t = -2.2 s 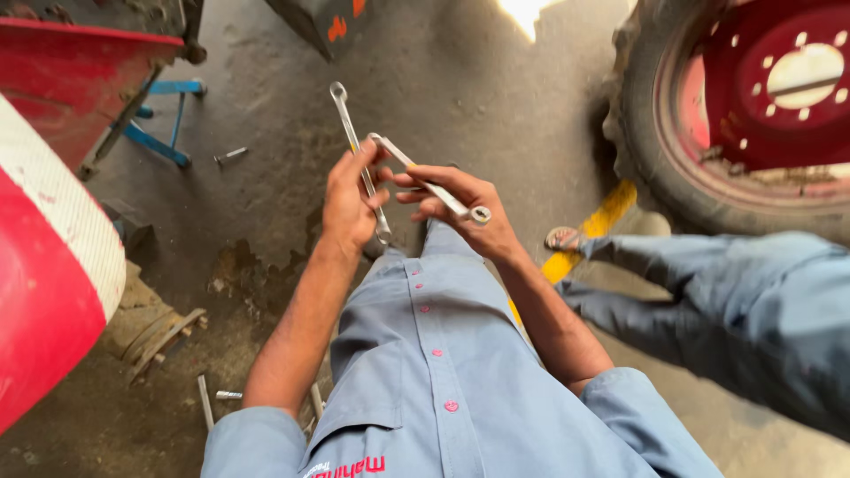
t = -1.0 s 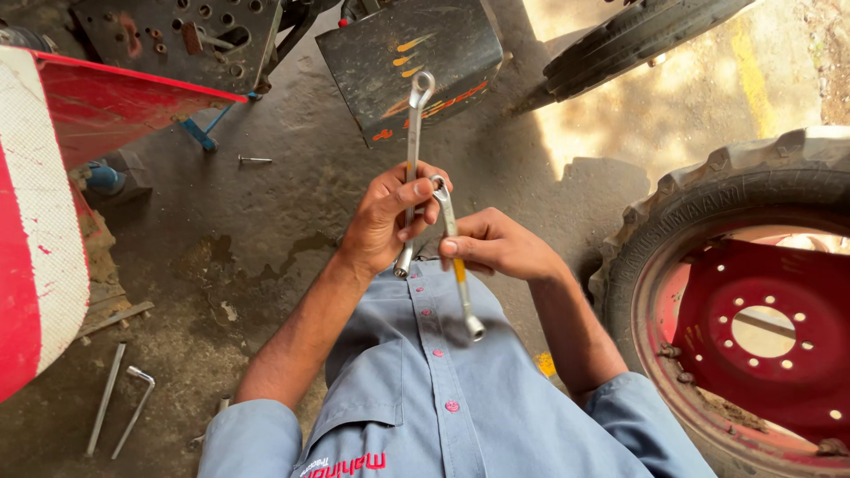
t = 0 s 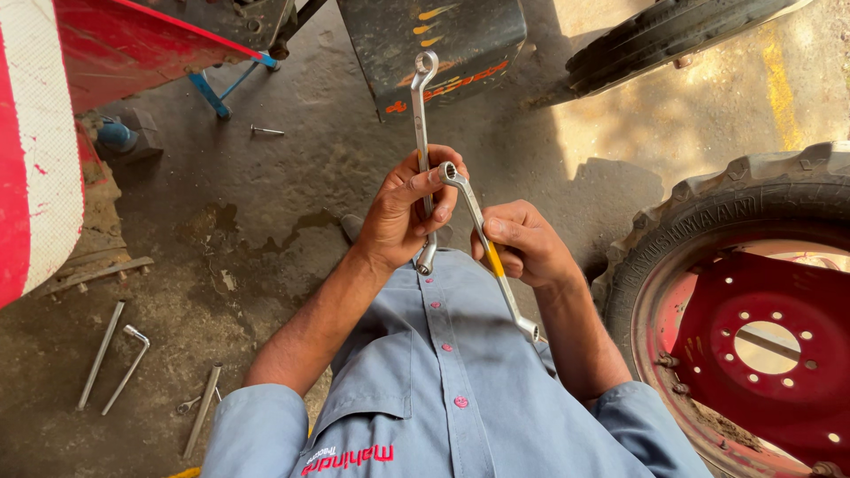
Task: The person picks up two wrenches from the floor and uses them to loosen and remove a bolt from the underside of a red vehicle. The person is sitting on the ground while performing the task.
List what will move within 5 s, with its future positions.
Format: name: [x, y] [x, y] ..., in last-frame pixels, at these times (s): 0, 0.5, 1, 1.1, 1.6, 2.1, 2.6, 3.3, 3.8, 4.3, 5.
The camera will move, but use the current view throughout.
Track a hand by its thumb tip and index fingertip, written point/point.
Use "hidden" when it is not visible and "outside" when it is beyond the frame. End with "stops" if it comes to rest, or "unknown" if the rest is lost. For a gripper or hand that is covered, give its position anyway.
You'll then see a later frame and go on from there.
ring wrench with yellow band: [491, 254] [500, 256] [458, 226] [426, 225] [342, 171] [319, 95] [271, 81] [270, 140] [327, 200] [259, 126] [247, 101]
long silver ring wrench: [424, 162] [428, 183] [422, 173] [400, 170] [310, 129] [290, 51] [319, 41] [310, 85] [326, 116] [355, 189] [274, 78]
left hand: [434, 169]/[451, 163] [438, 194]/[452, 193] [425, 169]/[446, 160] [408, 162]/[422, 162] [298, 108]/[317, 116] [296, 56]/[307, 44] [222, 38]/[225, 26] [222, 105]/[238, 109] [327, 158]/[342, 170] [233, 110]/[241, 104] [208, 79]/[215, 83]
right hand: [495, 221]/[478, 253] [506, 231]/[488, 263] [441, 215]/[448, 220] [411, 213]/[427, 213] [335, 157]/[336, 154] [334, 70]/[334, 81] [358, 12]/[356, 24] [347, 61]/[336, 75] [316, 82]/[312, 95] [337, 181]/[337, 189] [282, 90]/[272, 84]

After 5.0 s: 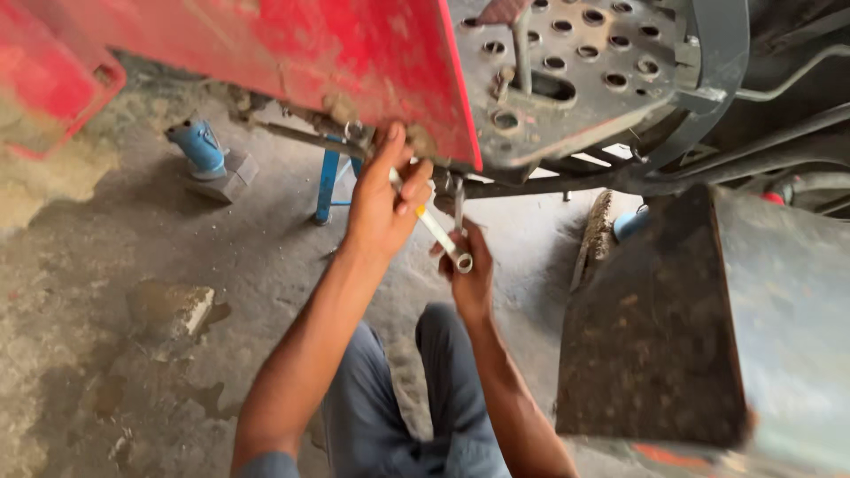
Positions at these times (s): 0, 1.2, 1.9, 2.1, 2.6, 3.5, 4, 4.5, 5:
ring wrench with yellow band: [413, 203] [362, 176] [358, 184] [357, 181] [357, 183] [370, 237] [366, 258] [358, 197] [367, 183]
long silver ring wrench: [458, 212] [433, 180] [423, 173] [422, 179] hidden hidden hidden hidden hidden
left hand: [391, 127]/[394, 143] [367, 97]/[364, 115] [368, 103]/[369, 120] [367, 104]/[372, 122] [369, 105]/[363, 134] [387, 157]/[400, 179] [405, 225]/[418, 214] [396, 164]/[389, 164] [403, 154]/[398, 142]
right hand: [457, 233]/[448, 218] [438, 129]/[430, 122] [432, 138]/[424, 125] [428, 151]/[419, 148] [451, 141]/[438, 148] stops

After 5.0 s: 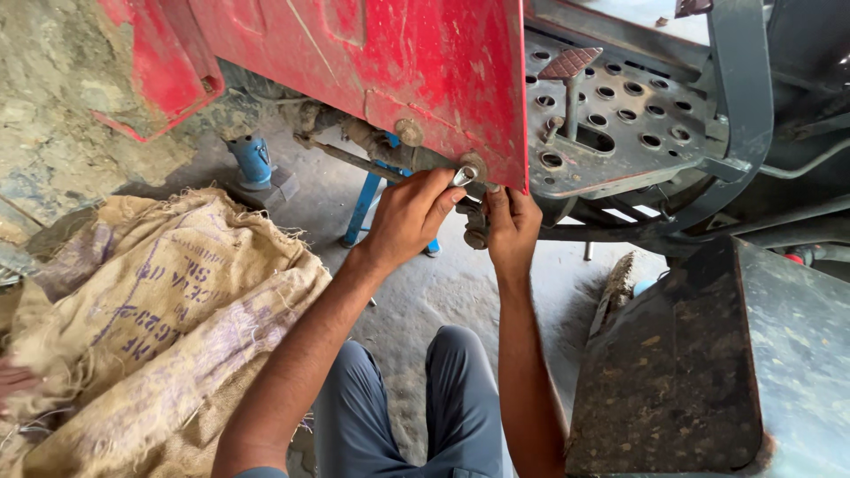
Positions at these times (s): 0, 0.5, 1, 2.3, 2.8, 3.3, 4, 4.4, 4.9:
long silver ring wrench: hidden hidden [509, 205] [506, 219] [497, 210] [499, 202] hidden hidden [467, 232]
left hand: [459, 189]/[455, 178] [440, 204]/[443, 231] [429, 222]/[419, 243] [426, 218]/[419, 241] [427, 219]/[417, 243] [426, 220]/[416, 243] [425, 214]/[429, 238] [467, 177]/[466, 211] [464, 177]/[462, 214]
right hand: [496, 183]/[485, 191] [502, 198]/[489, 212] [503, 206]/[492, 224] [557, 194]/[525, 197] [537, 199]/[495, 196] [494, 203]/[482, 222] [483, 171]/[474, 149] [492, 168]/[479, 164] [478, 194]/[470, 194]

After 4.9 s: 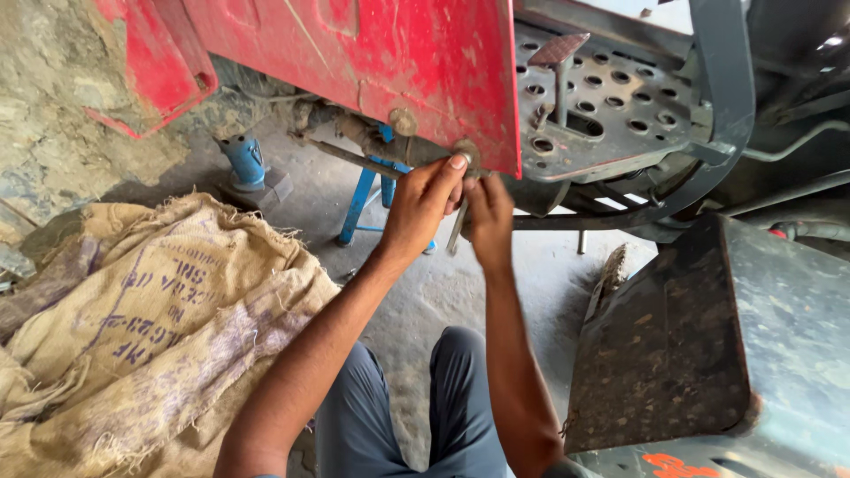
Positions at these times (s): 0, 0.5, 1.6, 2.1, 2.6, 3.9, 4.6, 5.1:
long silver ring wrench: [461, 216] [485, 192] [496, 184] [496, 191] [502, 209] hidden [518, 201] [511, 201]
left hand: [456, 160]/[455, 197] [455, 159]/[449, 200] [455, 161]/[442, 201] [459, 169]/[442, 205] [455, 194]/[458, 223] [470, 178]/[482, 211] [468, 175]/[482, 163] [465, 175]/[479, 169]
right hand: [470, 179]/[462, 180] [497, 176]/[484, 190] [492, 186]/[480, 201] [496, 190]/[486, 208] [504, 210]/[495, 213] [491, 183]/[488, 180] [526, 195]/[517, 211] [525, 200]/[522, 211]

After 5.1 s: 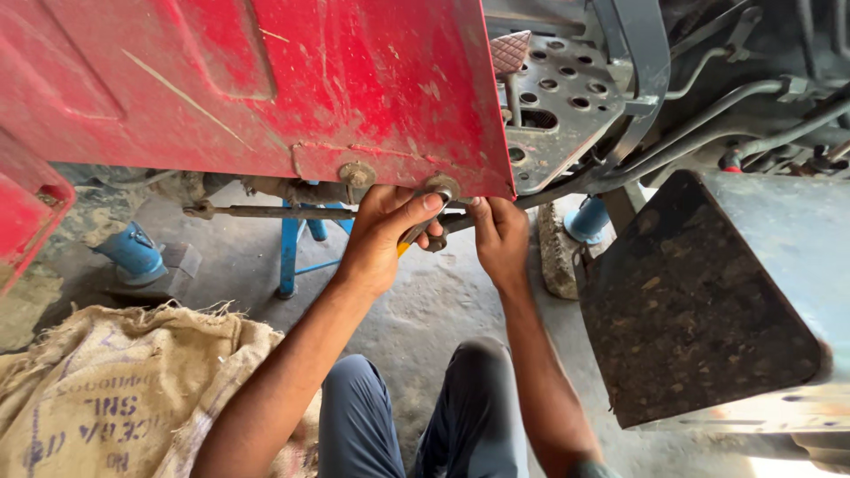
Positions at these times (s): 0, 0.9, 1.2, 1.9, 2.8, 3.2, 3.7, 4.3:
right hand: [480, 199]/[477, 209] [492, 193]/[499, 219] [487, 196]/[499, 222] [482, 191]/[490, 225] [482, 192]/[478, 191] [390, 193]/[390, 184] [475, 194]/[472, 216] [428, 195]/[423, 197]

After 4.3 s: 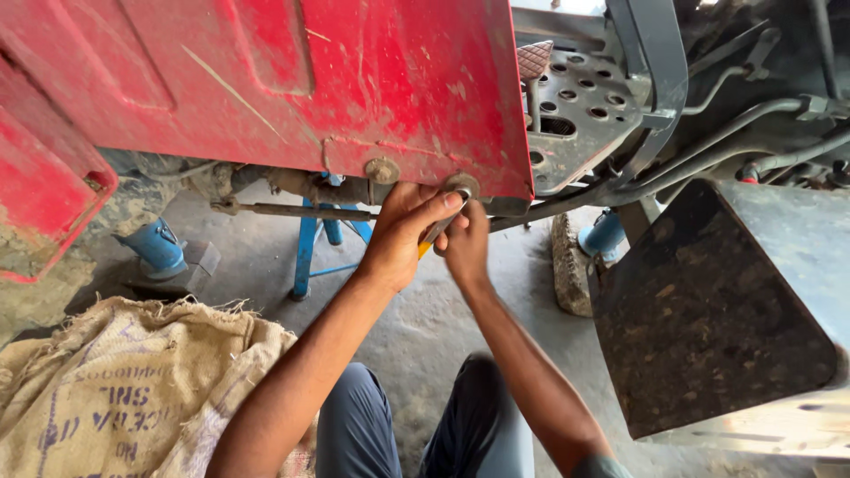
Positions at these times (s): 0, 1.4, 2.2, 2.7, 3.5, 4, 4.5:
ring wrench with yellow band: [425, 244] [444, 260] [437, 262] [433, 260] [438, 258] [420, 252] [428, 251]
long silver ring wrench: hidden [499, 200] [504, 201] [500, 201] [494, 202] [415, 203] [494, 204]
left hand: [451, 198]/[453, 182] [458, 192]/[457, 184] [461, 195]/[457, 189] [459, 194]/[453, 194] [453, 210]/[460, 198] [431, 243]/[438, 261] [433, 246]/[433, 269]
right hand: [447, 201]/[442, 203] [500, 205]/[497, 218] [506, 207]/[504, 231] [469, 203]/[460, 196] [498, 204]/[499, 228] [432, 191]/[420, 202] [497, 209]/[493, 227]

